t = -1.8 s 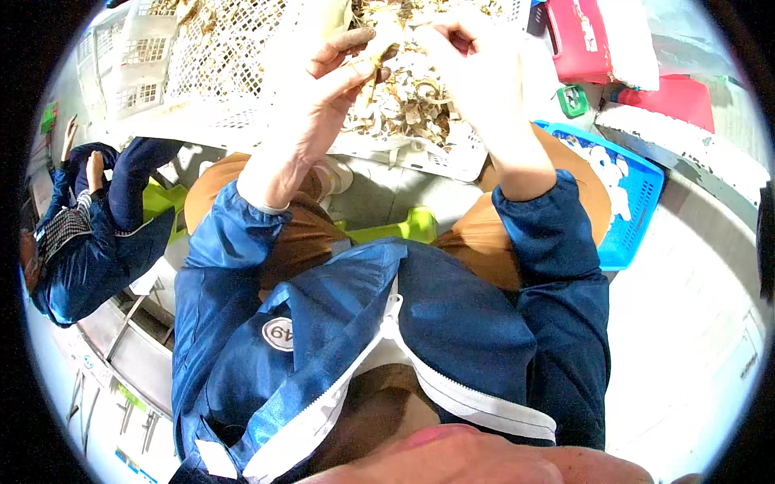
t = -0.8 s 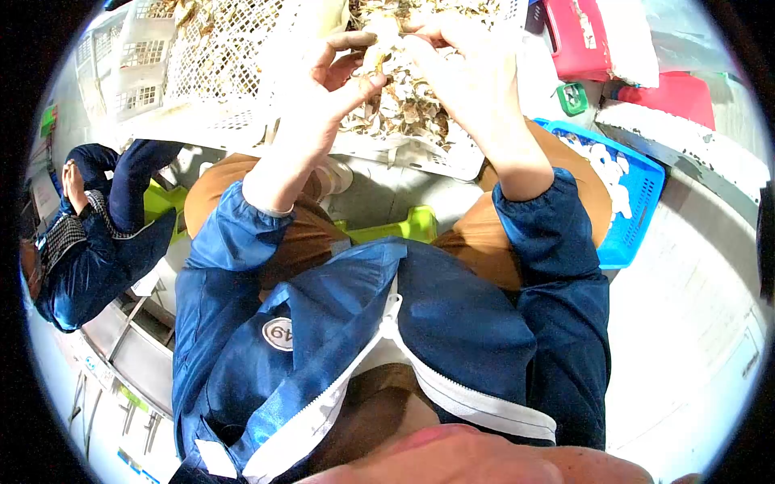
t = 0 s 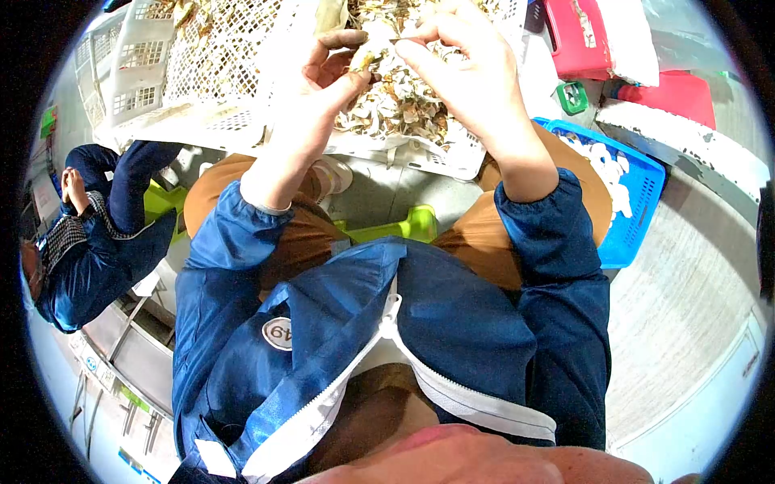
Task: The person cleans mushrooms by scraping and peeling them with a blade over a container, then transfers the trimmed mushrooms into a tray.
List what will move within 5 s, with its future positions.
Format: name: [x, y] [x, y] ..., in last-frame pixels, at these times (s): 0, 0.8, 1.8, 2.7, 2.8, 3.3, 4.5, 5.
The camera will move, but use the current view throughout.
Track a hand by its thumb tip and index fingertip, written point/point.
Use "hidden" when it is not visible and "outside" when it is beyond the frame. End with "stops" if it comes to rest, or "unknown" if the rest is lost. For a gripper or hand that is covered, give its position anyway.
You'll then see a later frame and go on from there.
small metal blade: [398, 41] [417, 44] [401, 41] [393, 56] [397, 52] [403, 42] hidden [395, 60]
left hand: [365, 70]/[363, 36] [362, 77]/[365, 38] [367, 73]/[355, 37] [350, 66]/[366, 39] [354, 69]/[366, 42] [360, 78]/[369, 46] [345, 47]/[363, 36] [350, 50]/[381, 37]
right hand: [410, 44]/[423, 43] [422, 42]/[426, 44] [403, 49]/[404, 42] [406, 61]/[415, 50] [409, 64]/[417, 51] [417, 54]/[423, 51] [420, 46]/[419, 52] [410, 70]/[421, 68]

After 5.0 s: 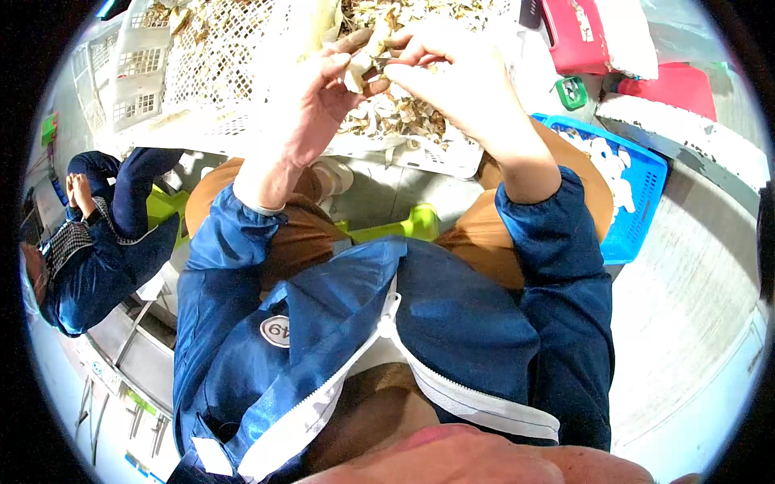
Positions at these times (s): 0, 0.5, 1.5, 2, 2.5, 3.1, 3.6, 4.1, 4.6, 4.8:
slender mushroom with small cap: [367, 56] [381, 53] [379, 53] [373, 65] [369, 58] [372, 51] [372, 48] [375, 59] [380, 47] [378, 49]
left hand: [340, 54]/[372, 39] [370, 71]/[378, 42] [369, 71]/[376, 41] [339, 67]/[377, 52] [353, 62]/[367, 39] [379, 79]/[367, 37] [378, 81]/[364, 36] [368, 70]/[369, 33] [384, 76]/[375, 35] [382, 77]/[372, 36]
right hand: [400, 71]/[412, 68] [406, 67]/[417, 65] [400, 69]/[407, 64] [483, 7]/[488, 7] [396, 77]/[406, 69] [394, 72]/[398, 63] [400, 63]/[404, 58] [414, 66]/[421, 59] [405, 71]/[402, 60] [404, 72]/[403, 62]

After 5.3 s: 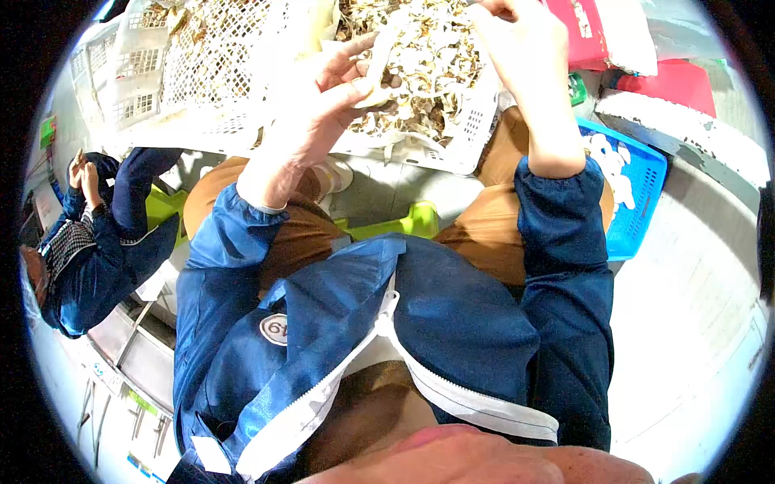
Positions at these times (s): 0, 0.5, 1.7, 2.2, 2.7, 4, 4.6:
slender mushroom with small cap: [380, 60] [384, 58] [374, 61] [377, 67] [379, 74] [382, 78] [377, 80]
small metal blade: [472, 5] [410, 39] [441, 11] [393, 75] [400, 49] [397, 60] [452, 21]
left hand: [369, 80]/[378, 41] [383, 93]/[379, 44] [355, 75]/[374, 44] [362, 78]/[374, 47] [361, 77]/[380, 52] [375, 88]/[382, 43] [367, 87]/[382, 48]
right hand: [473, 12]/[478, 12] [424, 45]/[428, 45] [440, 26]/[449, 24] [400, 81]/[407, 68] [411, 62]/[416, 55] [411, 58]/[416, 53] [454, 33]/[457, 36]

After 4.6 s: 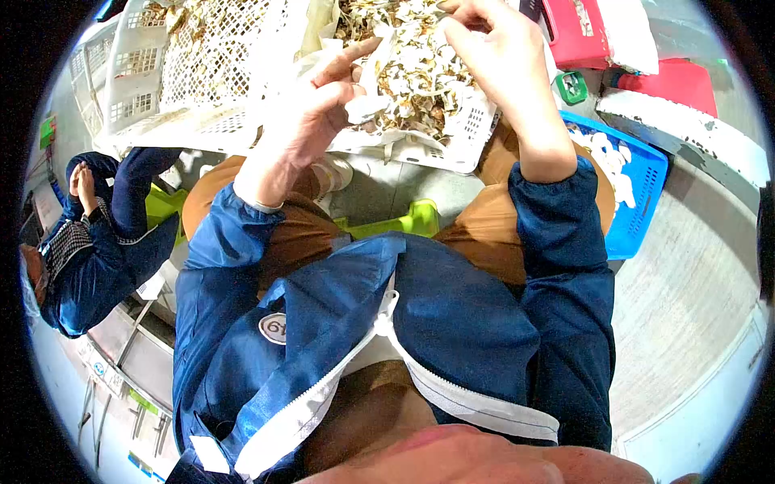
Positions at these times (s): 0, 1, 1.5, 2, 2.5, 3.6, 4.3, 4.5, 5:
slender mushroom with small cap: [369, 80] [352, 71] [366, 74] [353, 86] [356, 51] hidden hidden hidden hidden
thick mushroom with broad cap: hidden hidden hidden hidden hidden [192, 2] outside [263, 7] [322, 8]
small metal blade: [444, 18] [385, 64] [379, 69] [373, 52] [368, 36] hidden outside [356, 18] [363, 1]
left hand: [359, 87]/[375, 47] [335, 69]/[356, 53] [356, 67]/[378, 55] [344, 73]/[369, 58] [349, 69]/[339, 44] [179, 7]/[181, 17] [197, 8]/outside [287, 28]/outside [356, 29]/outside
right hand: [447, 31]/[450, 33] [407, 64]/[415, 62] [388, 77]/[395, 70] [427, 51]/[432, 49] [387, 32]/[393, 33] [616, 125]/[615, 131] outside [368, 29]/[377, 23] [374, 7]/[392, 3]

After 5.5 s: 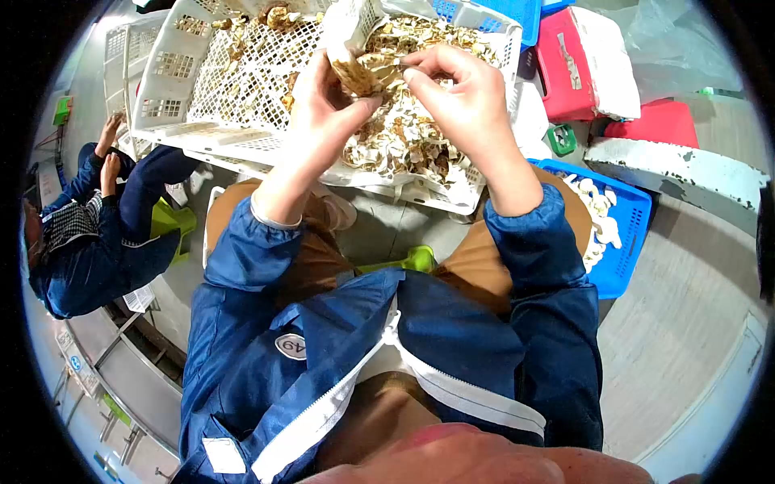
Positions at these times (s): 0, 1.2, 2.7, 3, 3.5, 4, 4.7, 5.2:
thick mushroom with broad cap: [360, 73] [359, 82] [368, 81] [378, 77] [383, 82] [360, 64] [401, 89] [390, 98]
small metal blade: [402, 67] [395, 73] [401, 80] [410, 85] [418, 79] [404, 84] [429, 68] [420, 81]
left hand: [379, 95]/[360, 51] [390, 85]/[363, 71] [342, 79]/[369, 64] [366, 80]/[377, 57] [366, 87]/[379, 68] [347, 69]/[354, 62] [378, 82]/[390, 58] [401, 100]/[397, 71]
right hand: [415, 74]/[420, 77] [407, 82]/[416, 79] [413, 96]/[425, 94] [424, 96]/[436, 94] [427, 91]/[436, 90] [416, 93]/[429, 91] [438, 79]/[444, 75] [429, 93]/[436, 88]

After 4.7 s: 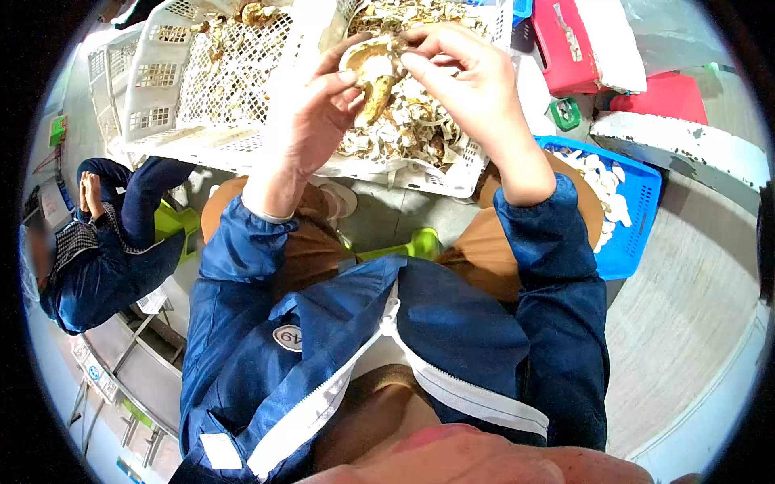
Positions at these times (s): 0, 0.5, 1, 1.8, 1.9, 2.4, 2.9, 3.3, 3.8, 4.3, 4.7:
thick mushroom with broad cap: [374, 75] [365, 86] [358, 92] [376, 88] [375, 87] [359, 97] [361, 81] [369, 80] [367, 88] [363, 85] [374, 84]
small metal blade: [401, 50] [392, 66] [422, 59] [390, 67] [390, 65] [405, 65] [382, 83] [382, 72] [386, 67] [427, 53] [398, 68]
left hand: [346, 72]/[362, 43] [376, 87]/[371, 56] [367, 105]/[368, 50] [374, 85]/[374, 61] [372, 86]/[374, 62] [350, 91]/[367, 64] [335, 75]/[356, 62] [353, 81]/[362, 65] [338, 71]/[366, 62] [341, 68]/[378, 63] [351, 69]/[373, 69]
right hand: [412, 61]/[418, 56] [403, 77]/[411, 71] [421, 66]/[434, 69] [397, 79]/[406, 70] [398, 78]/[405, 67] [408, 76]/[416, 77] [394, 89]/[410, 87] [390, 81]/[402, 77] [392, 78]/[392, 69] [429, 63]/[437, 58] [409, 79]/[413, 74]

